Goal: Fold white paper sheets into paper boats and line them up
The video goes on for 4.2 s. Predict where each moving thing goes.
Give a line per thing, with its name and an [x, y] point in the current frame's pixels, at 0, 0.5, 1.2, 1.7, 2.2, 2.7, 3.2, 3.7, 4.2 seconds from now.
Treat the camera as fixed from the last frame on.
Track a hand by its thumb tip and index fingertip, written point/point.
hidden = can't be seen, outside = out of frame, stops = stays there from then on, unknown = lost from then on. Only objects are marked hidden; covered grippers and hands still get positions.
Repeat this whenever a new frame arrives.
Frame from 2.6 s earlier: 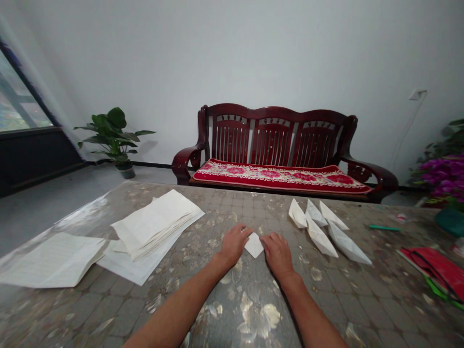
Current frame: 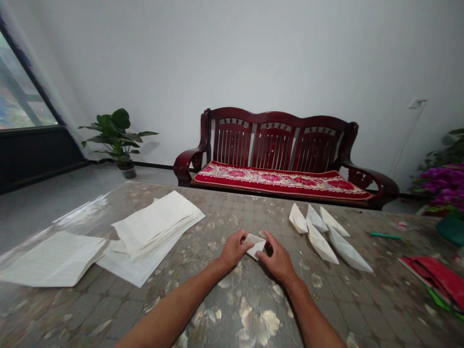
left hand: [250, 244]/[248, 244] [253, 249]/[254, 251] [251, 248]/[254, 251] [253, 246]/[248, 249] [250, 243]/[245, 245] [249, 242]/[247, 238] [252, 245]/[257, 241] [254, 253]/[257, 239] [255, 254]/[256, 238]
right hand: [261, 250]/[263, 231] [266, 251]/[256, 246] [262, 250]/[256, 250] [258, 246]/[258, 250] [261, 244]/[262, 246] [263, 246]/[258, 237] [263, 250]/[256, 241] [264, 252]/[258, 245] [261, 256]/[254, 248]

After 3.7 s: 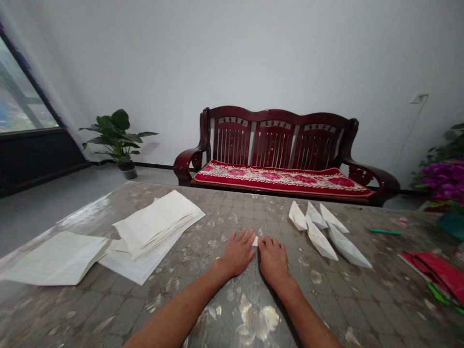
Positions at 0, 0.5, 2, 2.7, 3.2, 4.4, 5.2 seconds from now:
left hand: [254, 251]/[257, 237] [255, 252]/[256, 236] [245, 247]/[247, 236] [242, 244]/[243, 240] [243, 243]/[242, 237] [245, 243]/[246, 239] [235, 229]/[236, 229]
right hand: [263, 250]/[258, 243] [260, 254]/[254, 246] [273, 246]/[263, 242] [271, 245]/[263, 236] [267, 246]/[260, 236] [263, 246]/[257, 239] [268, 237]/[264, 234]

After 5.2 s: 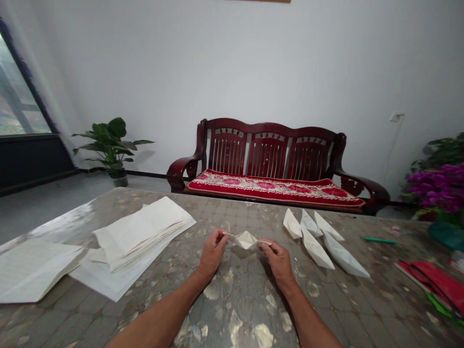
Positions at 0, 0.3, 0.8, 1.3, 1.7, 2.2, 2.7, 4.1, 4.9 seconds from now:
white folded paper boat: [246, 241] [246, 239] [246, 240] [246, 241] [239, 242] [239, 247] [236, 251] [237, 240] [236, 240]
left hand: [228, 236]/[229, 236] [228, 231]/[226, 234] [233, 232]/[229, 234] [237, 235]/[236, 237] [228, 232]/[226, 236] [239, 239]/[235, 240] [237, 236]/[237, 244] [242, 240]/[238, 229] [244, 244]/[235, 226]
right hand: [262, 244]/[258, 242] [264, 239]/[260, 240] [264, 238]/[261, 243] [261, 243]/[259, 244] [253, 247]/[253, 252] [242, 251]/[244, 263] [239, 253]/[241, 267] [244, 250]/[242, 247] [250, 253]/[246, 240]

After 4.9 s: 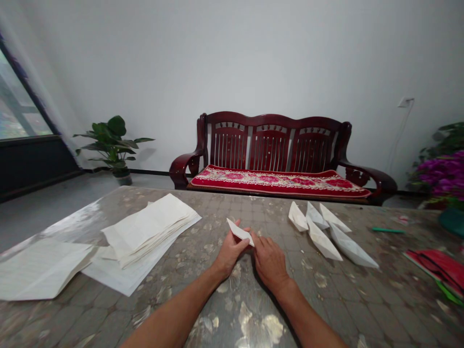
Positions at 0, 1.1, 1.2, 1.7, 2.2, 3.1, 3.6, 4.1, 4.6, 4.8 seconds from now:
left hand: [250, 238]/[240, 221] [248, 244]/[244, 221] [247, 244]/[245, 222] [247, 245]/[246, 228] [249, 241]/[250, 230] [244, 239]/[246, 225] [231, 238]/[226, 220] [228, 238]/[230, 226] [231, 242]/[240, 235] [232, 242]/[241, 236]
right hand: [257, 246]/[251, 234] [252, 247]/[251, 234] [249, 248]/[251, 231] [249, 246]/[249, 231] [253, 247]/[249, 231] [250, 245]/[251, 228] [260, 247]/[252, 237] [258, 249]/[252, 238] [256, 250]/[254, 252] [258, 249]/[253, 245]

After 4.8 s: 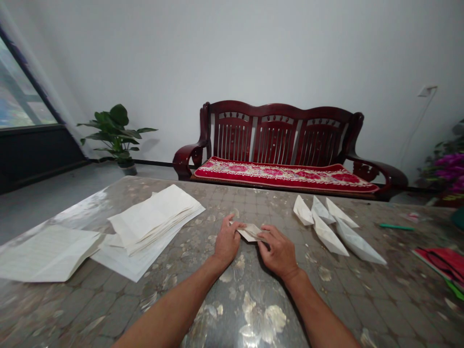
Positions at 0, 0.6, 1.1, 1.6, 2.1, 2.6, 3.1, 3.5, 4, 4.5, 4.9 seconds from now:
white folded paper boat: [249, 232] [253, 222] [257, 224] [256, 228] [257, 229] [259, 231] [259, 233] [259, 234] [255, 232] stops
left hand: [235, 234]/[245, 228] [242, 223]/[242, 226] [250, 226]/[247, 232] [254, 231]/[254, 235] [253, 230]/[253, 234] [252, 241]/[257, 221] [248, 235]/[254, 218] [248, 236]/[256, 222] [249, 240]/[254, 230] [253, 243]/[252, 246] [252, 243]/[251, 248]
right hand: [262, 241]/[257, 237] [278, 224]/[276, 215] [261, 231]/[261, 216] [260, 237]/[256, 226] [258, 237]/[255, 232] [259, 238]/[258, 220] [256, 240]/[256, 220] [259, 242]/[256, 222] [265, 244]/[257, 223] [269, 250]/[259, 240] [263, 247]/[262, 249]

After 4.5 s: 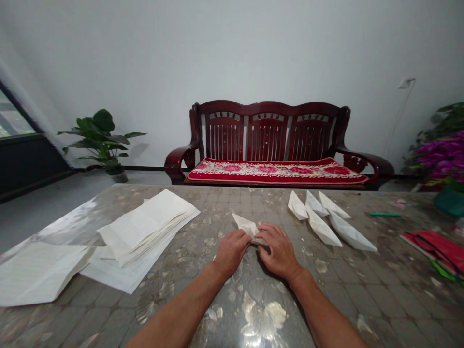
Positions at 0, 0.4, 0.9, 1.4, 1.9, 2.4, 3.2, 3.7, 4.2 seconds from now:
left hand: [250, 242]/[250, 245] [249, 242]/[249, 247] [244, 244]/[251, 238] [241, 246]/[247, 236] [247, 245]/[248, 245] [247, 244]/[247, 247] [244, 245]/[243, 239] [238, 240]/[239, 239] [236, 233]/[236, 236]
right hand: [266, 248]/[256, 239] [260, 246]/[259, 247] [263, 248]/[257, 237] [261, 243]/[258, 245] [258, 245]/[256, 245] [255, 245]/[254, 250] [266, 245]/[258, 238] [274, 243]/[265, 229] [274, 237]/[271, 217]

